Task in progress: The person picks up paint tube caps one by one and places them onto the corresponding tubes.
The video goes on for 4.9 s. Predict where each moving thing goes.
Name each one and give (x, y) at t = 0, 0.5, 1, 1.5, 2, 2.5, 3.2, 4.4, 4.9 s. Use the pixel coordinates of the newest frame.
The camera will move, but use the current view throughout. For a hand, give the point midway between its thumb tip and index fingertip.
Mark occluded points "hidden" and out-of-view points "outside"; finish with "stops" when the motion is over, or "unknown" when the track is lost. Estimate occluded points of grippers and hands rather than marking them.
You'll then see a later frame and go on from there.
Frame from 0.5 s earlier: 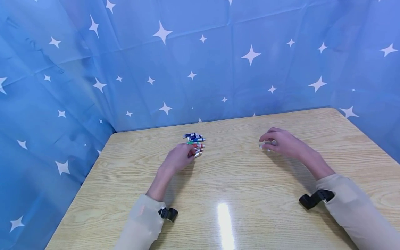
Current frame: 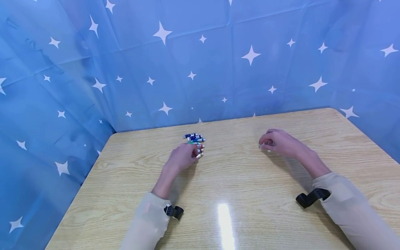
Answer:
ochre paint tube: (198, 157) (200, 157) (197, 154) (199, 148) (203, 144) (209, 144) (222, 145) (227, 149) (228, 149)
small white cap: (260, 147) (261, 147) (259, 143) (256, 139) (253, 134) (248, 133) (238, 140) (236, 144) (238, 144)
left hand: (202, 158) (203, 158) (200, 158) (201, 152) (207, 147) (216, 145) (228, 148) (233, 151) (233, 151)
right hand: (265, 148) (266, 147) (266, 145) (264, 140) (259, 135) (255, 134) (245, 142) (244, 145) (247, 139)

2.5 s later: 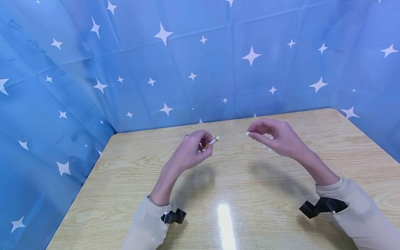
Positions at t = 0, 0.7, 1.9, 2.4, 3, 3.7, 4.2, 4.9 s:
ochre paint tube: (210, 144) (223, 145) (228, 148) stops
small white cap: (248, 133) (238, 140) (237, 144) (239, 144) (238, 144) (239, 144) (238, 145) hidden
left hand: (216, 145) (229, 148) (233, 151) stops
right hand: (255, 135) (246, 141) (244, 145) (247, 138) (246, 146) (245, 147) stops

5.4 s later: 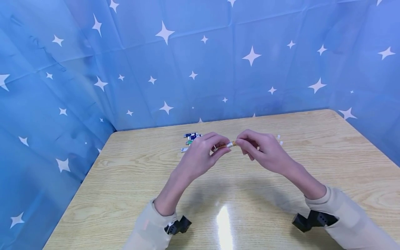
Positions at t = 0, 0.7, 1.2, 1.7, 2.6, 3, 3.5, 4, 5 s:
ochre paint tube: (227, 146) (219, 144) (212, 148) (206, 155) (200, 170) (199, 172) stops
small white cap: hidden (229, 141) (220, 145) (212, 152) (206, 168) stops
left hand: (235, 148) (227, 148) (219, 151) (211, 158) (204, 171) (203, 174) (204, 171) (201, 155) (200, 149)
right hand: (243, 145) (244, 142) (248, 142) (252, 145) (253, 151) (253, 151) (255, 150) (261, 143) (270, 139)

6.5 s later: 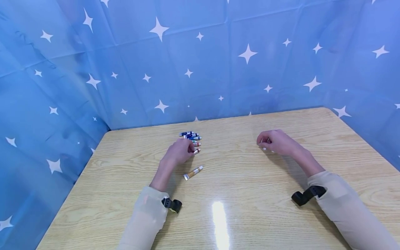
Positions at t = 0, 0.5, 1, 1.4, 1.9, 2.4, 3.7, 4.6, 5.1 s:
dark red paint tube: (196, 152) (194, 150) (191, 145) (195, 143) (204, 142) (213, 144) (225, 150) stops
small white cap: (258, 144) hidden hidden hidden (249, 135) (244, 135) (236, 144) stops
left hand: (198, 153) (198, 153) (196, 147) (201, 145) (211, 143) (219, 146) (231, 152) stops
right hand: (264, 145) (264, 143) (262, 138) (260, 136) (255, 136) (250, 138) (244, 147) (246, 142) (246, 148)

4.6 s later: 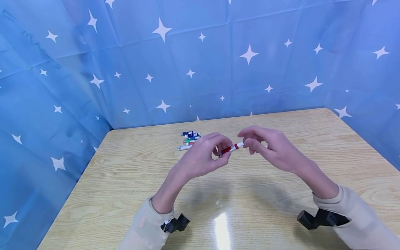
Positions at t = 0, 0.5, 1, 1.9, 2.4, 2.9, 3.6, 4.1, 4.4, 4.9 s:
dark red paint tube: (229, 149) (227, 149) (228, 150) (227, 149) (226, 150) (226, 147) (222, 145) (213, 146) (206, 147) (200, 153)
small white cap: (241, 144) (240, 144) (240, 147) (239, 145) hidden hidden (234, 143) (224, 142) (216, 144) (209, 150)
left hand: (235, 152) (234, 151) (236, 152) (234, 151) (235, 152) (235, 149) (230, 147) (221, 147) (214, 150) (207, 154)
right hand: (247, 141) (247, 146) (249, 149) (245, 148) (244, 150) (245, 147) (242, 146) (244, 146) (246, 147) (249, 148)

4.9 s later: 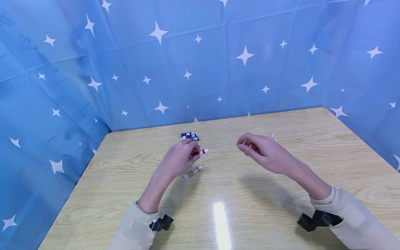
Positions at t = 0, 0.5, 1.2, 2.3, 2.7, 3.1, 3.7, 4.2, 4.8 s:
dark red paint tube: (197, 153) (191, 159) (191, 166) stops
small white cap: (206, 151) (199, 156) (197, 164) stops
left hand: (204, 155) (197, 161) (195, 168) (191, 149) (190, 148) (190, 147) (191, 149) stops
right hand: (245, 148) (243, 151) (244, 152) (257, 140) (263, 139) (265, 141) (266, 146) (267, 149) (268, 149)

